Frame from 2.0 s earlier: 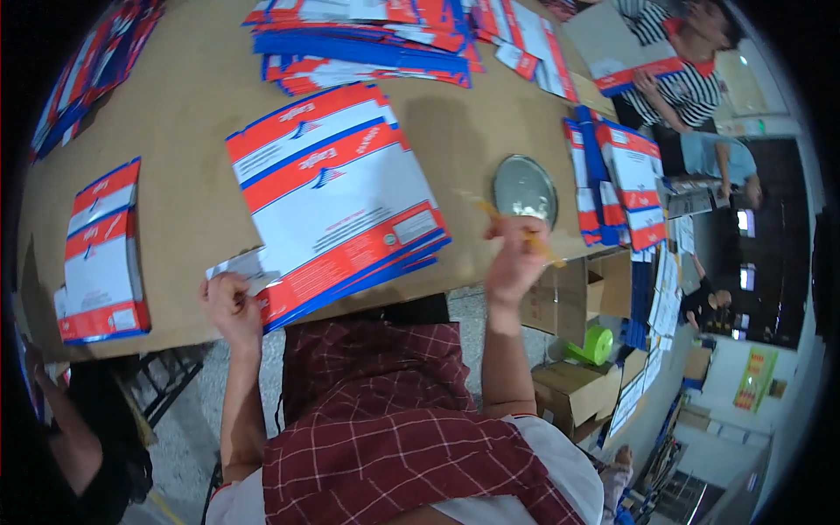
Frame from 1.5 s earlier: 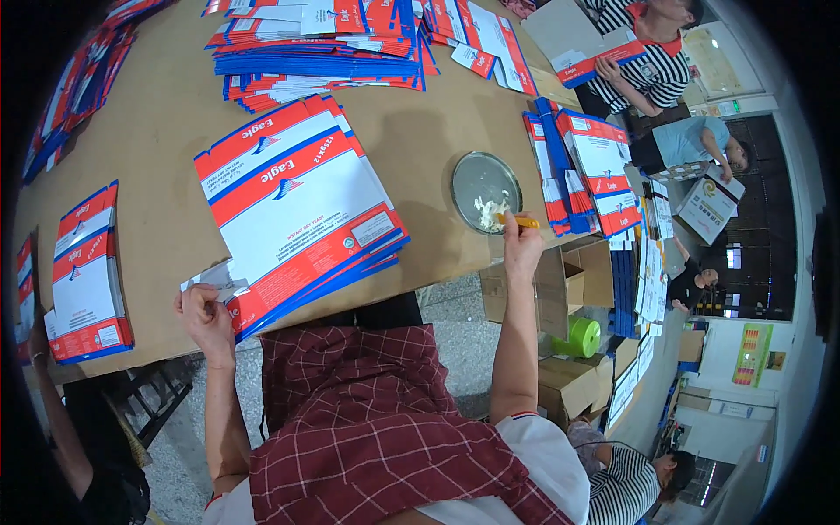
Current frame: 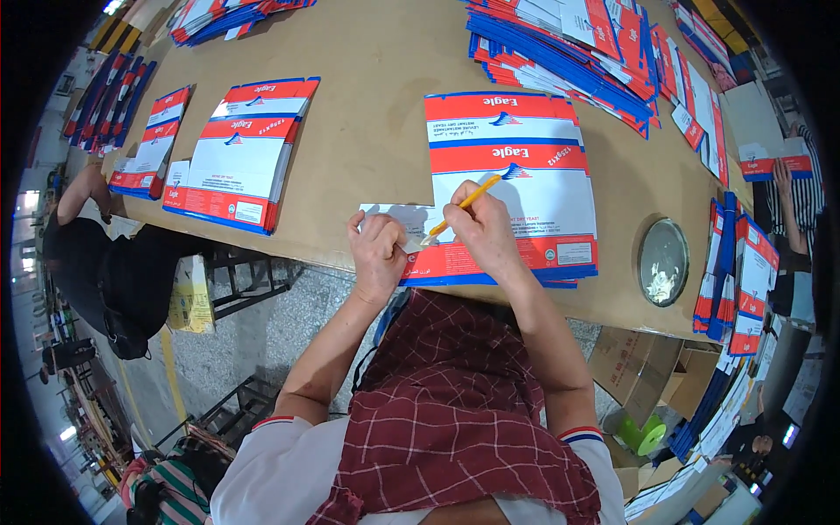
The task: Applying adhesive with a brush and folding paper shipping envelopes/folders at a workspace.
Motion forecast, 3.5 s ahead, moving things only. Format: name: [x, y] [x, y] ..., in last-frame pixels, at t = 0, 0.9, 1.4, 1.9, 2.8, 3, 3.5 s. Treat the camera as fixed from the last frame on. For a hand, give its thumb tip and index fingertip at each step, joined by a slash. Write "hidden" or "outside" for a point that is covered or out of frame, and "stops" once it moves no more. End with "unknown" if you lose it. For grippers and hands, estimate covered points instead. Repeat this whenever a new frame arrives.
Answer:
yellow-handled glue brush: [462, 207] [466, 205] [475, 205] [473, 206] [477, 205] stops
right hand: [450, 206]/[459, 214] [450, 209]/[459, 216] [460, 209]/[466, 218] [464, 206]/[466, 216] [460, 207]/[463, 219] [471, 201]/[473, 215] [466, 203]/[470, 218]

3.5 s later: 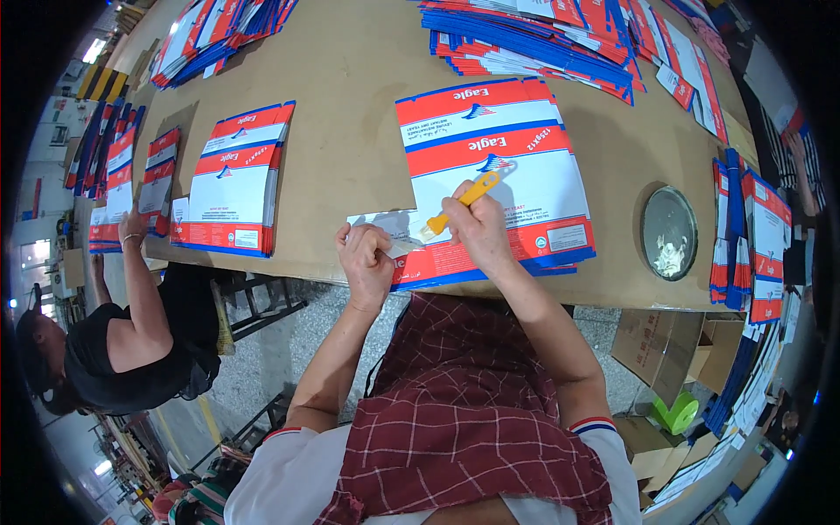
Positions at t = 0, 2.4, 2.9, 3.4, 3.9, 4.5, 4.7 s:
yellow-handled glue brush: [463, 202] [457, 212] [469, 203] [464, 207] [511, 191] [524, 190] [560, 223]
flat red, white and blue Eagle carton: [488, 180] [489, 178] [487, 179] [487, 177] [484, 177] [434, 157] [434, 157]
left hand: [376, 251]/[381, 248] [376, 249]/[382, 247] [375, 249]/[381, 247] [374, 247]/[381, 245] [424, 280]/[404, 234] [441, 185]/[426, 162] [527, 58]/[522, 24]
right hand: [447, 201]/[454, 216] [446, 215]/[448, 220] [448, 206]/[453, 216] [447, 210]/[457, 220] [509, 182]/[511, 185] [527, 183]/[528, 184] [567, 210]/[566, 219]

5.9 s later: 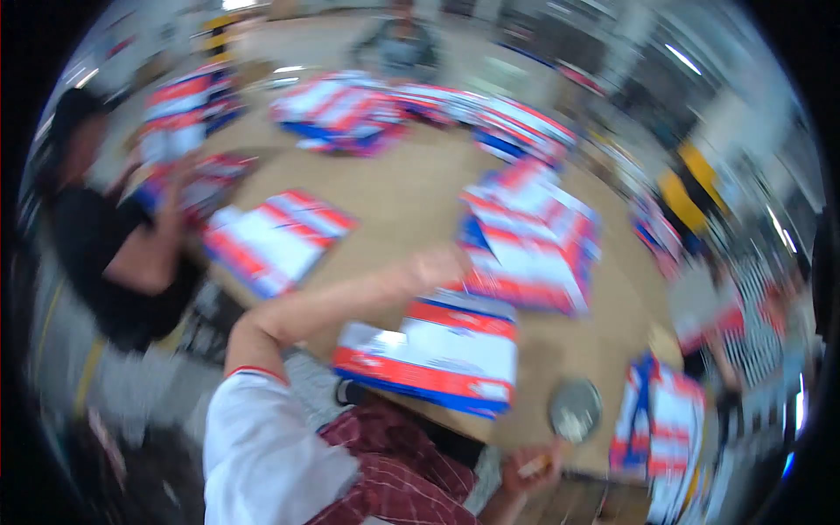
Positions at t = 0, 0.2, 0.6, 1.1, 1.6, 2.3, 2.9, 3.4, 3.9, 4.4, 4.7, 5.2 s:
yellow-handled glue brush: [535, 465] [525, 410] [489, 368] [481, 365] [456, 374] [430, 400] [432, 391] [438, 386] [437, 385] [432, 380] stops
flat red, white and blue Eagle carton: [522, 236] [447, 366] [443, 344] [469, 342] [465, 341] [464, 340] [466, 340] [468, 341] [471, 345] stops
left hand: [459, 285]/[471, 276] [371, 367]/[380, 358] [368, 359]/[377, 343] [387, 349]/[402, 331] [377, 352]/[381, 350] [378, 359]/[375, 358] [379, 356]/[376, 356] [376, 356]/[373, 356] stops
right hand: [557, 452]/[555, 448] [540, 401]/[540, 390] [502, 361]/[496, 361] [488, 359]/[487, 362] [452, 372]/[453, 370] [414, 387]/[423, 392] [413, 380]/[425, 384] [425, 375]/[430, 384] [423, 373]/[427, 385] [421, 369]/[422, 382] stops

